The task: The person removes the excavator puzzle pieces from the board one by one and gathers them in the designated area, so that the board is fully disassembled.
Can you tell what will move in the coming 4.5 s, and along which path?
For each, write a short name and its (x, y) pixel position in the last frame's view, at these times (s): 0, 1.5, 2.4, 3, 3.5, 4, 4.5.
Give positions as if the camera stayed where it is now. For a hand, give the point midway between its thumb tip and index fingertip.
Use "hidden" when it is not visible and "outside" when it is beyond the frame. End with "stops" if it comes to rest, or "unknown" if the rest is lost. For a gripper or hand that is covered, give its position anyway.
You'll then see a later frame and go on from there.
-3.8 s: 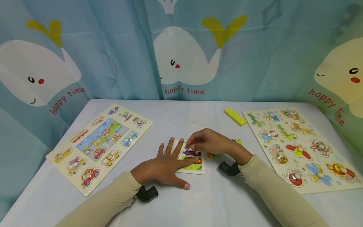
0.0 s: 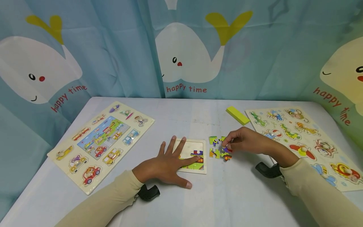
purple jigsaw piece with striped band: (198, 154) (198, 154) (198, 154) (197, 154) (198, 154) (199, 151) (210, 151)
right hand: (233, 148) (215, 143) (205, 148) (203, 149) (204, 152) (205, 150) (214, 148)

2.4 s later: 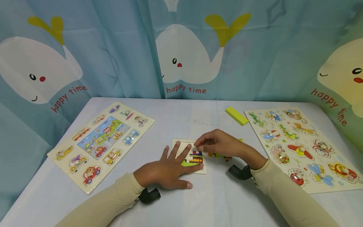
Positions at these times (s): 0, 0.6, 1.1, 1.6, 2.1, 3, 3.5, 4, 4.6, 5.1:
purple jigsaw piece with striped band: (197, 154) (197, 153) (198, 154) (199, 151) (210, 151) (235, 153) (240, 155) stops
right hand: (204, 148) (203, 149) (204, 152) (204, 150) (214, 148) (240, 151) (244, 152) (245, 149) (233, 144) (215, 141)

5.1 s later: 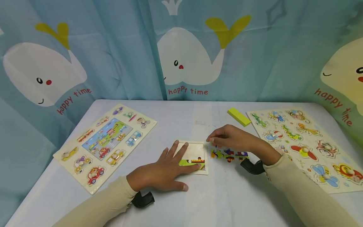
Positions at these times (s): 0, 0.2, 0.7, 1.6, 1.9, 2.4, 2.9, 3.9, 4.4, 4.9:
green jigsaw piece with blue corner: (182, 163) (182, 163) (182, 163) (180, 163) (180, 162) (182, 162) (181, 162) (200, 155) (208, 158) (216, 167)
left hand: (201, 177) (198, 178) (194, 179) unknown
right hand: (216, 142) (210, 143) (198, 147) (186, 153) (186, 153) (187, 158) (188, 158) (207, 149) (214, 153) (220, 162)

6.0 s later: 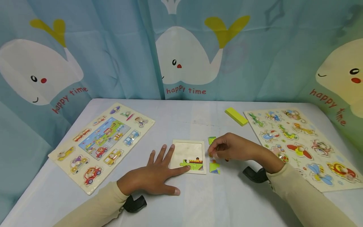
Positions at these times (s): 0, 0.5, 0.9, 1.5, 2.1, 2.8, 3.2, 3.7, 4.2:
green jigsaw edge piece with track: (188, 165) (188, 165) (188, 165) (188, 165) (188, 164) (188, 165) (189, 162) (193, 157) (205, 158)
right hand: (219, 156) (210, 149) (204, 149) (199, 154) (196, 157) (196, 163) (197, 159) (201, 154) (212, 154)

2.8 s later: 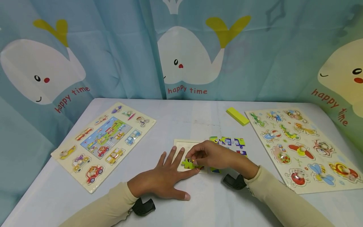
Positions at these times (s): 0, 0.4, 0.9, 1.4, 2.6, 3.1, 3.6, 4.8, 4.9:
green jigsaw edge piece with track: (189, 164) (190, 162) (195, 157) (206, 157) (228, 169) stops
right hand: (197, 162) (198, 159) (203, 154) (213, 153) (236, 167) (234, 162) (221, 157) (209, 158) (208, 158)

